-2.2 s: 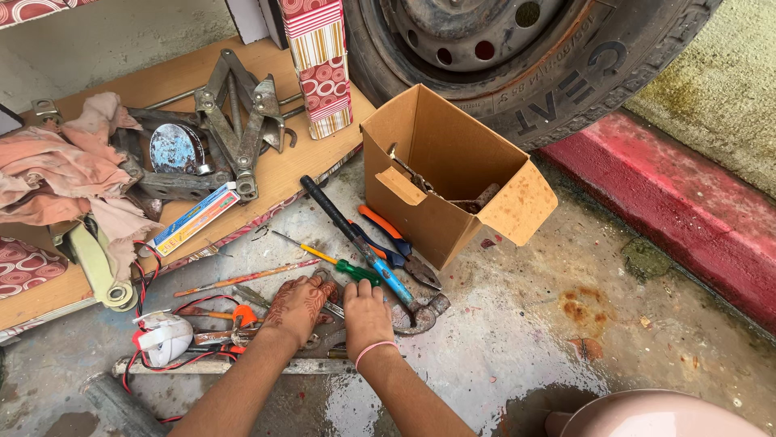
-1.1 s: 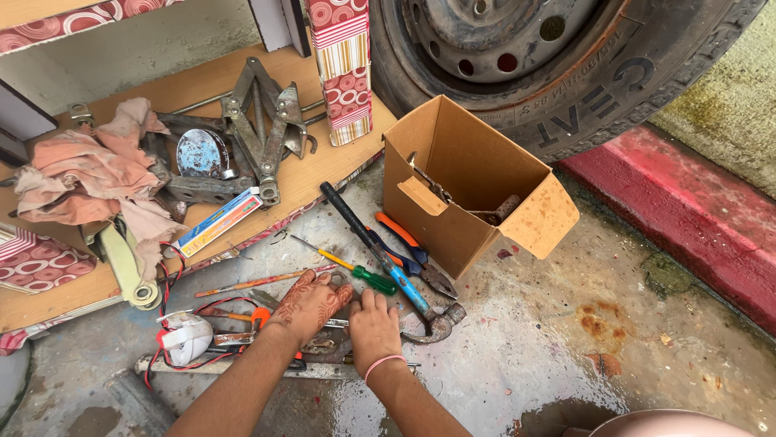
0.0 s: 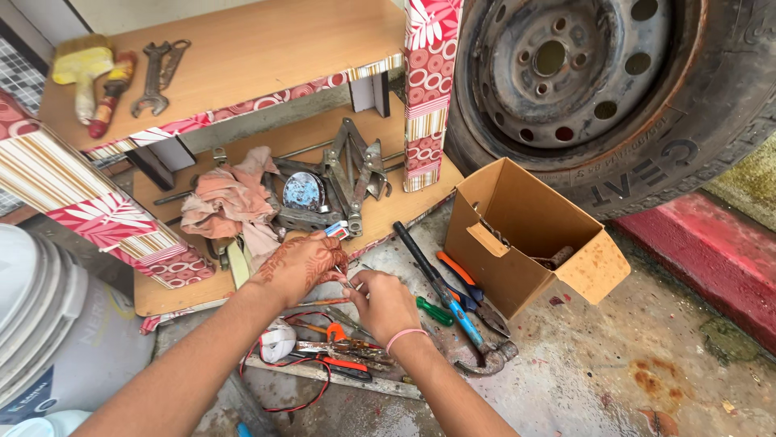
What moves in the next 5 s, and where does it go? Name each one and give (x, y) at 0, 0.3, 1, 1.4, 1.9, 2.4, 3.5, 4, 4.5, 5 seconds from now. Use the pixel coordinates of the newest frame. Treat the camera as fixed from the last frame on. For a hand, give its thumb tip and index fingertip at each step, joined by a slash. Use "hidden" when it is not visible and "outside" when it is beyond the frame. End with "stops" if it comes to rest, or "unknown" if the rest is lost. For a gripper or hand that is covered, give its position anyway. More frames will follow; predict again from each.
shiny silver open-end wrench: (347, 283) (301, 252) (211, 161) (149, 118) (112, 78) (101, 59) (152, 79) (160, 66) (167, 61) (155, 46)
left hand: (340, 281)/(339, 270) (297, 256)/(298, 242) (210, 145)/(185, 100) (151, 107)/(129, 67) (114, 72)/(101, 41) (107, 55)/(107, 57) (146, 95)/(161, 104) (146, 64)/(170, 84) (160, 70)/(175, 77) (151, 51)/(169, 66)
right hand: (345, 293)/(354, 290) (303, 265)/(314, 264) (207, 169)/(228, 169) (140, 122)/(163, 128) (113, 95)/(132, 101) (107, 70)/(124, 79) (144, 92)/(167, 102) (173, 83)/(188, 91) (174, 70)/(187, 80) (162, 63)/(171, 58)

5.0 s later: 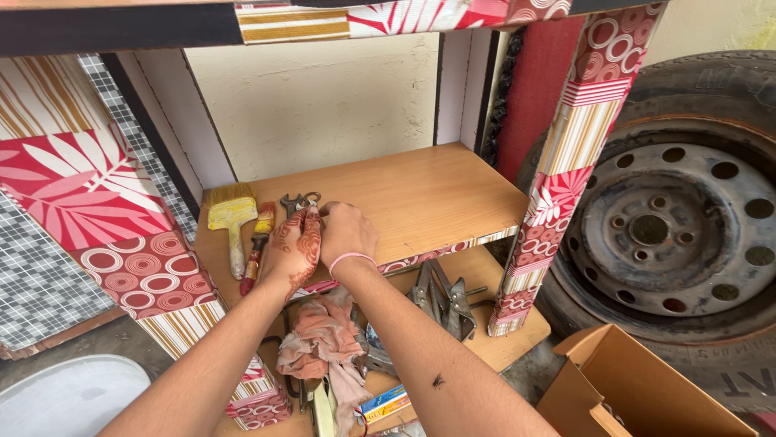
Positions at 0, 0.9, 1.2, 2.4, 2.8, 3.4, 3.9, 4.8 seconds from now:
rusty flat ring spanner: hidden hidden hidden hidden outside outside outside (446, 358)
left hand: (311, 214)/(314, 218) (365, 252)/(365, 237) (414, 306)/(415, 287) outside outside outside outside (457, 394)/(446, 380)
right hand: (316, 222)/(320, 215) (375, 261)/(372, 253) (432, 324)/(428, 311) outside outside outside outside (451, 419)/(461, 396)

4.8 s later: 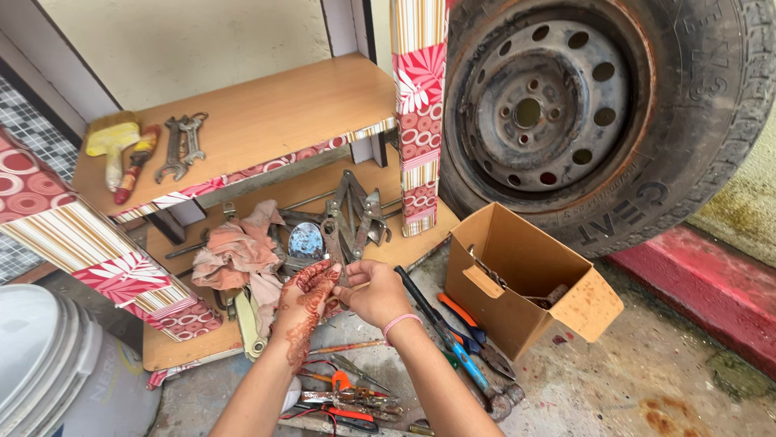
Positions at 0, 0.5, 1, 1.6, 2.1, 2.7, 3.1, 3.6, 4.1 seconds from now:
rusty flat ring spanner: (335, 249) (263, 188) (205, 126) (188, 134) (194, 134) (192, 131) (183, 124) (188, 134) (188, 134)
left hand: (337, 271)/(335, 266) (254, 208)/(260, 204) (186, 144)/(197, 138) (183, 149)/(196, 166) (195, 151)/(199, 147) (202, 147)/(207, 147) (202, 135)/(207, 133) (216, 149)/(227, 145) (255, 190)/(259, 182)
right hand: (337, 294)/(349, 278) (262, 222)/(269, 214) (196, 147)/(212, 144) (196, 157)/(207, 156) (201, 158)/(212, 148) (203, 147)/(209, 139) (195, 137)/(201, 126) (226, 152)/(221, 140) (263, 192)/(259, 179)

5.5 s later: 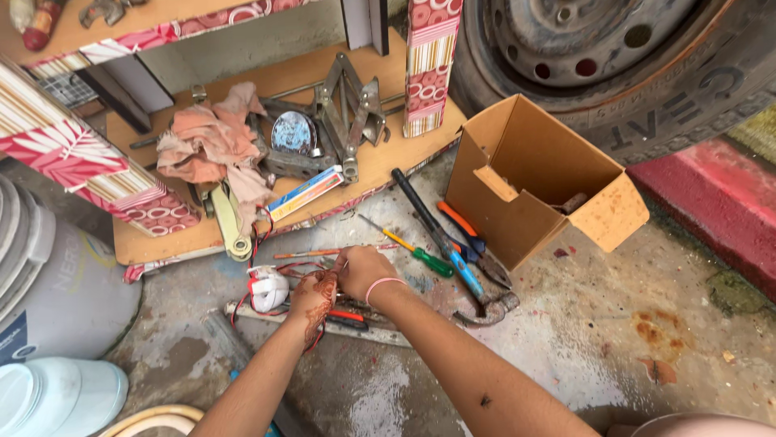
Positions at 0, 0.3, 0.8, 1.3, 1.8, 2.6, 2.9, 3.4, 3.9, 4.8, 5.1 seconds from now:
small metal T-shaped tool: hidden hidden (337, 302) (333, 302) (344, 218) (487, 115) (528, 125) (524, 150) (520, 167) hidden hidden
left hand: (331, 272)/(334, 289) (342, 292)/(338, 301) (336, 300)/(331, 291) (339, 297)/(337, 282) (339, 222)/(330, 198) (482, 105)/(483, 87) (526, 113)/(526, 101) (519, 147)/(522, 135) (516, 174)/(521, 164) (501, 155)/(510, 144) (473, 155)/(477, 142)
right hand: (337, 277)/(339, 272) (344, 301)/(345, 294) (358, 311)/(352, 302) (365, 314)/(353, 306) (376, 234)/(367, 230) (507, 132)/(505, 123) (545, 142)/(546, 132) (549, 171)/(546, 166) (541, 182)/(535, 179) (511, 148)/(520, 144) (487, 154)/(498, 142)

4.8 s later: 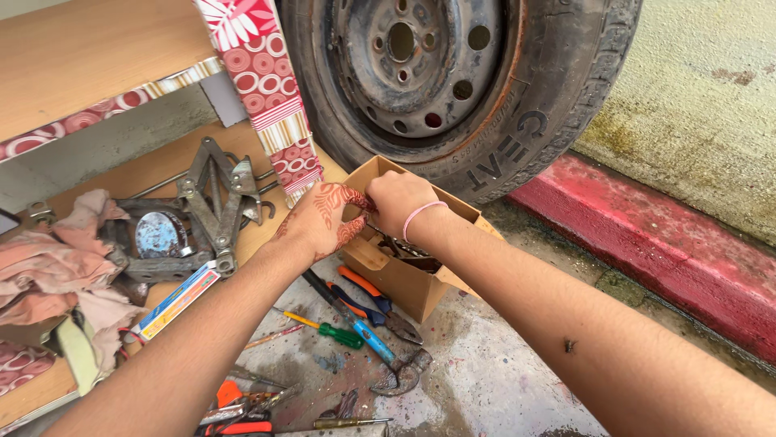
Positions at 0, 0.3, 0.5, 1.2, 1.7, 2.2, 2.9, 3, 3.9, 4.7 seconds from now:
green-handled screwdriver with yellow shaft: (318, 327) (318, 327) (318, 327) (318, 327) (299, 323) (298, 316) (290, 320) (283, 322) (52, 268) outside
left hand: (361, 223)/(369, 210) (329, 232)/(331, 218) (314, 255)/(311, 244) (303, 330)/(297, 311) (289, 333)/(301, 315) (296, 322)/(298, 312) (274, 297)/(268, 313) (262, 294)/(268, 290) (32, 221)/(36, 209) outside
right hand: (372, 213)/(381, 207) (345, 226)/(354, 212) (324, 238)/(332, 232) (312, 318)/(309, 309) (322, 344)/(321, 336) (325, 333)/(319, 330) (289, 341)/(298, 323) (272, 329)/(274, 312) (30, 282)/(69, 271) outside

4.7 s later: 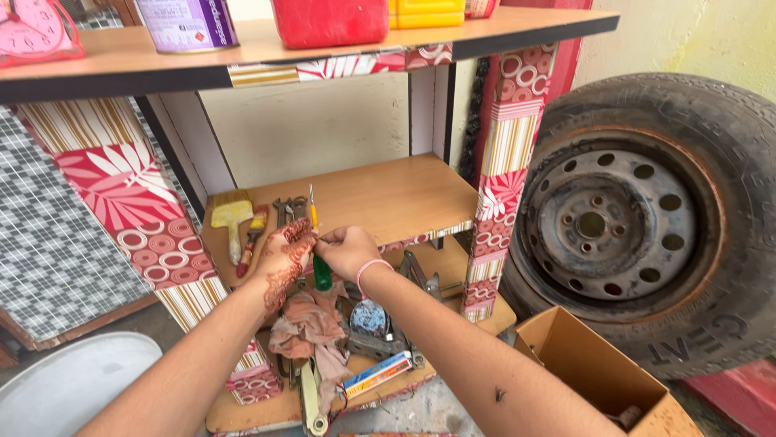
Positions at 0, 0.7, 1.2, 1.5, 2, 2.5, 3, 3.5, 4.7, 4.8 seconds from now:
green-handled screwdriver with yellow shaft: (316, 239) (312, 222) (319, 217) (321, 218) (321, 210) (329, 211) (329, 211) (329, 211) hidden hidden
left hand: (315, 231)/(312, 222) (312, 217)/(312, 223) (320, 220)/(323, 222) (321, 221)/(327, 226) (323, 220)/(324, 217) (355, 249)/(352, 232) (405, 314)/(400, 298) (437, 373)/(433, 361) outside outside
right hand: (312, 242)/(317, 248) (313, 221)/(319, 222) (322, 226)/(325, 224) (322, 226)/(326, 221) (323, 221)/(330, 210) (352, 250)/(358, 237) (409, 321)/(408, 306) (441, 386)/(441, 369) outside outside

